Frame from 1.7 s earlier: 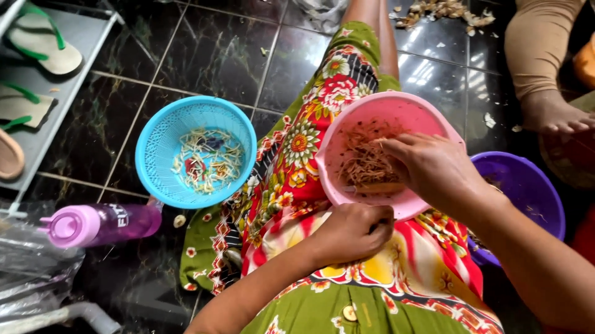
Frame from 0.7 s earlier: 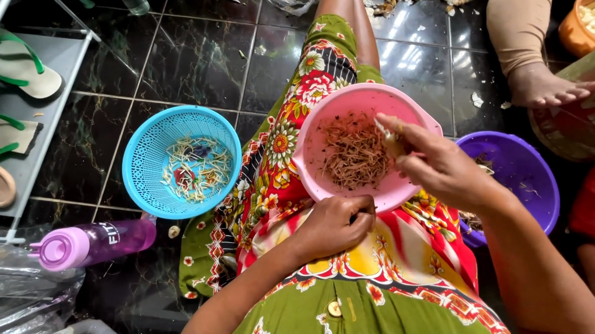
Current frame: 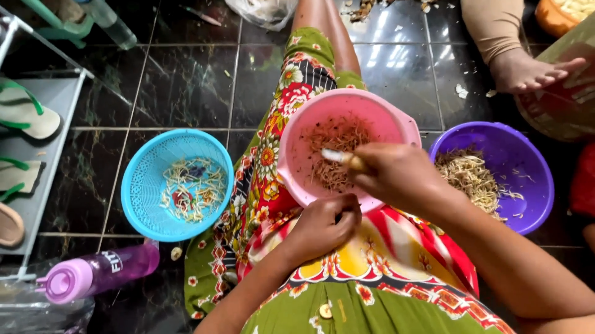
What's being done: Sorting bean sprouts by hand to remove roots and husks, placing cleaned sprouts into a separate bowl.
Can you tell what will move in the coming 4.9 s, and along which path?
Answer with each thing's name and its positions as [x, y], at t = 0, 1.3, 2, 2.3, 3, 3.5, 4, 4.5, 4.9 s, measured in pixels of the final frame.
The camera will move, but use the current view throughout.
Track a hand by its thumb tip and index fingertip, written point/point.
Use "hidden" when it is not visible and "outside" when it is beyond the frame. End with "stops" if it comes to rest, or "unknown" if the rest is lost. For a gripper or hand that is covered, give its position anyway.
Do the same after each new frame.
small knife with wooden handle: [344, 160] [448, 162] [503, 166] [499, 176] [481, 167] [498, 180] [475, 168] [511, 164] [505, 179]
single pale bean sprout: hidden hidden hidden hidden hidden hidden hidden [480, 164] [468, 182]
right hand: [355, 181]/[368, 172] [448, 176]/[450, 169] [477, 174]/[479, 169] [480, 189]/[481, 181] [472, 171]/[475, 170] [485, 182]/[486, 179] [466, 175]/[472, 177] [493, 170]/[487, 163] [486, 191]/[474, 184]

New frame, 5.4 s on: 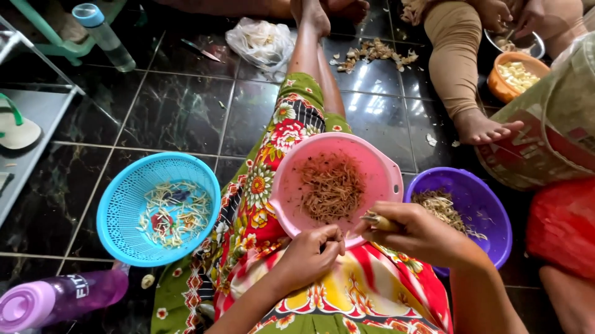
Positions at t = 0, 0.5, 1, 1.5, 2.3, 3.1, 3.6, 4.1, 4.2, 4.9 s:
small knife with wooden handle: [379, 222] [357, 223] [375, 218] [360, 223] [355, 221] [361, 208] [366, 219] [367, 219] [376, 205] [427, 155]
single pale bean sprout: [352, 235] [335, 226] [339, 223] [343, 231] [344, 235] [346, 237] [345, 232] hidden hidden hidden
left hand: [335, 246]/[340, 254] [339, 245]/[341, 252] [337, 241]/[341, 250] [336, 241]/[341, 248] [339, 245]/[347, 244] [339, 243]/[344, 250] [338, 240]/[335, 253] [334, 237]/[340, 244] [335, 239]/[342, 243] [336, 231]/[338, 238]
right hand: [375, 240]/[364, 233] [349, 234]/[362, 231] [367, 234]/[355, 203] [356, 237]/[339, 224] [355, 240]/[344, 239] [357, 220]/[351, 214] [356, 238]/[354, 226] [362, 229]/[355, 216] [367, 215]/[367, 206] [407, 162]/[401, 143]

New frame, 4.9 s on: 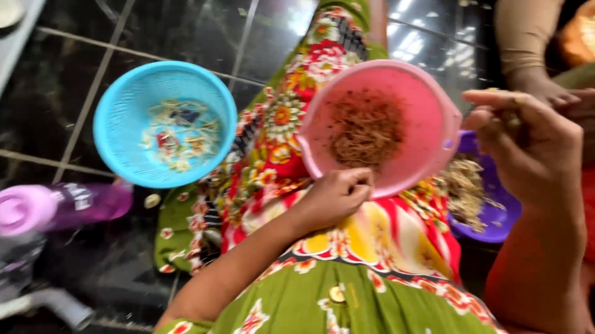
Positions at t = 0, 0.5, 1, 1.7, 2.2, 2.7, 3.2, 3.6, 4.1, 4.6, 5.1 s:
small knife with wooden handle: [509, 117] [484, 169] [495, 181] [503, 181] [510, 181] [447, 160] [465, 165] [515, 182] [476, 188] [496, 194] [493, 178]
right hand: [478, 122]/[476, 96] [463, 173]/[482, 159] [476, 188]/[487, 177] [437, 178]/[452, 159] [487, 192]/[496, 181] [447, 173]/[451, 165] [451, 178]/[460, 166] [495, 190]/[503, 182] [469, 198]/[472, 189] [478, 197]/[481, 190] [482, 183]/[489, 179]

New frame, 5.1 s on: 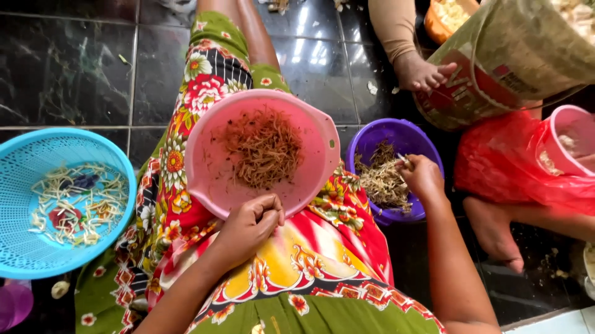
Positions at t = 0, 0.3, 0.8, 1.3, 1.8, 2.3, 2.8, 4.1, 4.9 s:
small knife with wooden handle: [406, 162] [410, 165] [418, 169] [399, 182] [401, 173] [385, 192] [385, 176] hidden [397, 169]
left hand: [273, 215]/[282, 224] [273, 213]/[281, 222] [269, 209]/[276, 218] [270, 208]/[278, 218] [268, 207]/[276, 216] stops
right hand: [399, 169]/[404, 164] [390, 174]/[389, 160] [407, 182]/[406, 169] [391, 190]/[395, 180] [386, 180]/[391, 174] [378, 197]/[385, 194] [375, 180]/[383, 175] [394, 194]/[398, 175] [388, 181]/[389, 174]

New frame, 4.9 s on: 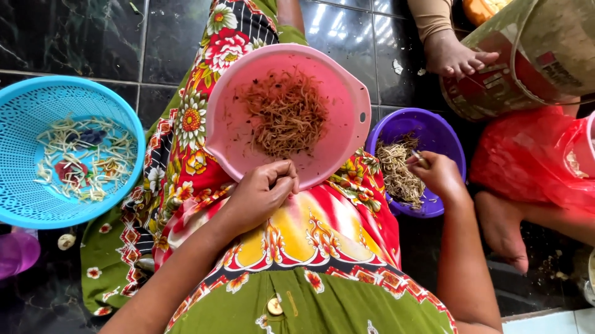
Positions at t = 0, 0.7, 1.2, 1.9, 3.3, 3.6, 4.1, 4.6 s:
small knife with wooden handle: [419, 159] [422, 157] [421, 157] [439, 166] hidden [456, 175] [422, 181] [395, 176]
left hand: [287, 184]/[295, 194] [286, 182]/[295, 193] [284, 185]/[292, 195] [295, 185]/[301, 196] outside outside outside [306, 12]/[300, 25]
right hand: [408, 170]/[409, 163] [411, 165]/[413, 159] [405, 169]/[415, 159] [428, 162]/[426, 158] [457, 159]/[454, 147] [479, 151]/[470, 139] [442, 160]/[438, 145] [416, 153]/[414, 134]

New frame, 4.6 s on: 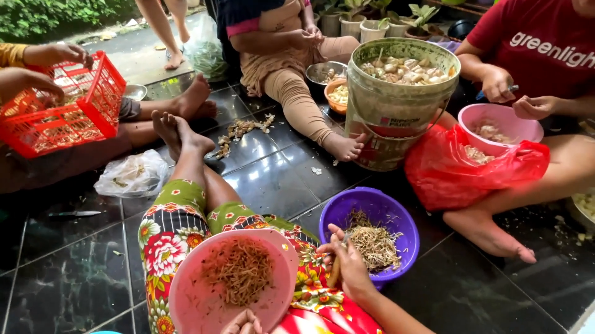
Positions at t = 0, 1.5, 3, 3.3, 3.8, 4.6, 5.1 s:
small knife with wooden handle: [337, 263] [342, 227] [262, 312] [253, 309] [251, 304] [269, 301] [261, 305]
left hand: [215, 201]/[219, 207] outside outside outside [248, 333]/outside [245, 327]/outside [243, 326]/outside
right hand: [336, 238]/[330, 225] [347, 244]/[342, 239] [269, 324]/[267, 320] [263, 320]/[264, 307] [262, 317]/[249, 303] [264, 306]/[247, 303] [262, 317]/[250, 313]

